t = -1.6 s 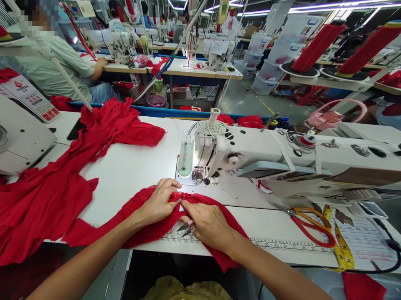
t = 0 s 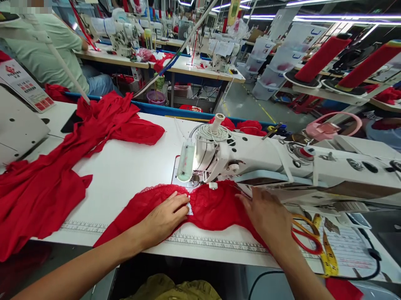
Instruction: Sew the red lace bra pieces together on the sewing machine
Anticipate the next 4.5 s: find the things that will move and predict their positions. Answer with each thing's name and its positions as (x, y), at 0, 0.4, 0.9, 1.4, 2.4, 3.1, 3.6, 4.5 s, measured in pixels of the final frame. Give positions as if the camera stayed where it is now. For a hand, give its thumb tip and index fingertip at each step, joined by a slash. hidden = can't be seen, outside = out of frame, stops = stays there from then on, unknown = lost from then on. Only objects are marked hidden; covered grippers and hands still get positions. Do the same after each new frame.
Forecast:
pink thread snips: (243, 192) (248, 206) stops
left hand: (184, 213)/(187, 215) (183, 211)/(186, 196) (178, 210)/(184, 199) (177, 209)/(182, 195) (177, 212)/(182, 199) (178, 211)/(183, 187) (177, 210)/(185, 192) (178, 213)/(181, 185)
right hand: (243, 194)/(252, 192) (194, 207)/(192, 194) (194, 207)/(189, 196) (196, 206)/(191, 196) (197, 206)/(192, 196) (198, 205)/(194, 194) (199, 205)/(193, 192) (193, 212)/(194, 191)

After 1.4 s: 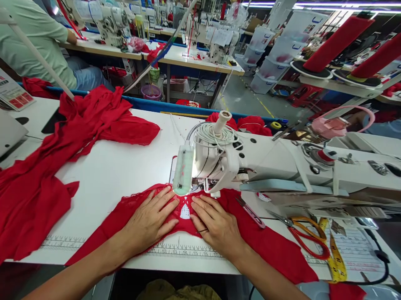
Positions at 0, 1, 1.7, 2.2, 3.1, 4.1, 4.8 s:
left hand: (174, 218)/(179, 201) (175, 220)/(180, 205) (175, 219)/(180, 193) (175, 219)/(183, 198) (175, 222)/(178, 190) (175, 223)/(179, 191) (180, 256)/(185, 228)
right hand: (195, 214)/(189, 202) (196, 214)/(190, 202) (198, 213)/(192, 200) (198, 213)/(192, 198) (192, 220)/(192, 197) (192, 224)/(190, 198) (274, 219)/(261, 207)

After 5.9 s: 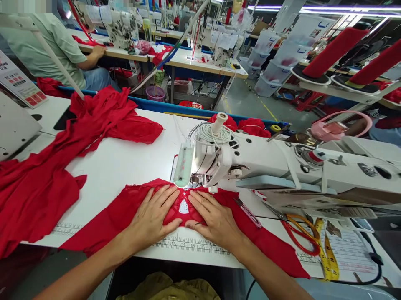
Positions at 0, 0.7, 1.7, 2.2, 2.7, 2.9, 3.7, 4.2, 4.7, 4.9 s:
red lace bra: (184, 213) (184, 213) (179, 212) (180, 212) (184, 217) (195, 217) (201, 213) (199, 213) (198, 210) (197, 210)
left hand: (177, 215)/(179, 191) (177, 217)/(179, 190) (176, 228)/(180, 215) (174, 226)/(181, 218) (186, 215)/(176, 186) (197, 218)/(182, 213) (200, 207)/(204, 207) (201, 209)/(204, 206) (197, 201)/(200, 207) (198, 201)/(200, 205)
right hand: (186, 223)/(188, 196) (188, 221)/(189, 195) (182, 216)/(179, 201) (182, 218)/(178, 201) (192, 201)/(189, 199) (203, 197)/(204, 205) (202, 191)/(214, 206) (203, 193)/(207, 200) (214, 211)/(208, 209) (209, 209)/(208, 215)

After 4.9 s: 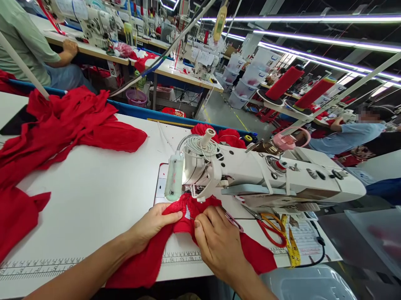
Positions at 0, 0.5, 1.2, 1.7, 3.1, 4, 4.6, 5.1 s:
red lace bra: (187, 222) (185, 222) (185, 222) (186, 222) (185, 227) (191, 225) (172, 226) (175, 229)
left hand: (188, 213)/(189, 217) (188, 212)/(192, 214) (189, 211)/(193, 214) (189, 212)/(192, 215) (189, 218)/(191, 223) (189, 220)/(186, 224) (139, 214)/(153, 205) (167, 220)/(172, 215)
right hand: (198, 220)/(197, 226) (194, 217)/(196, 226) (194, 218)/(196, 227) (194, 218)/(196, 228) (191, 222)/(194, 237) (210, 223)/(204, 216) (193, 225)/(180, 219) (183, 222)/(176, 213)

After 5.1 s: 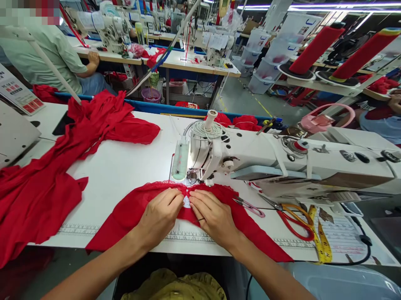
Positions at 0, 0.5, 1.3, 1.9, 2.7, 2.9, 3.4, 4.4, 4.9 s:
left hand: (178, 202)/(183, 199) (179, 202)/(182, 189) (179, 201)/(179, 186) (180, 201)/(180, 187) (172, 200)/(180, 193) (170, 200)/(179, 193) (174, 201)/(180, 193) (185, 192)/(188, 192) (182, 188)/(183, 195)
right hand: (193, 205)/(187, 198) (189, 207)/(189, 190) (187, 192)/(187, 199) (190, 197)/(188, 197) (188, 207)/(189, 195) (189, 206)/(186, 192) (190, 206)/(186, 193) (192, 189)/(189, 194) (240, 198)/(233, 195)

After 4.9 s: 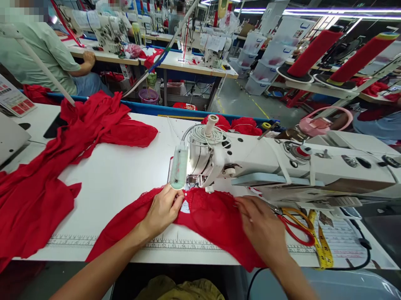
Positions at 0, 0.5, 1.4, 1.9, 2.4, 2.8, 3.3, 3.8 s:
pink thread snips: (254, 209) (257, 205) (239, 191) (254, 199) stops
left hand: (180, 194)/(181, 201) (179, 191)/(180, 199) (179, 192)/(180, 198) (175, 207)/(182, 202) (177, 208)/(183, 196) stops
right hand: (241, 204)/(233, 200) (259, 218)/(250, 209) (236, 190)/(243, 194) (187, 207)/(186, 197) (187, 211)/(188, 196) stops

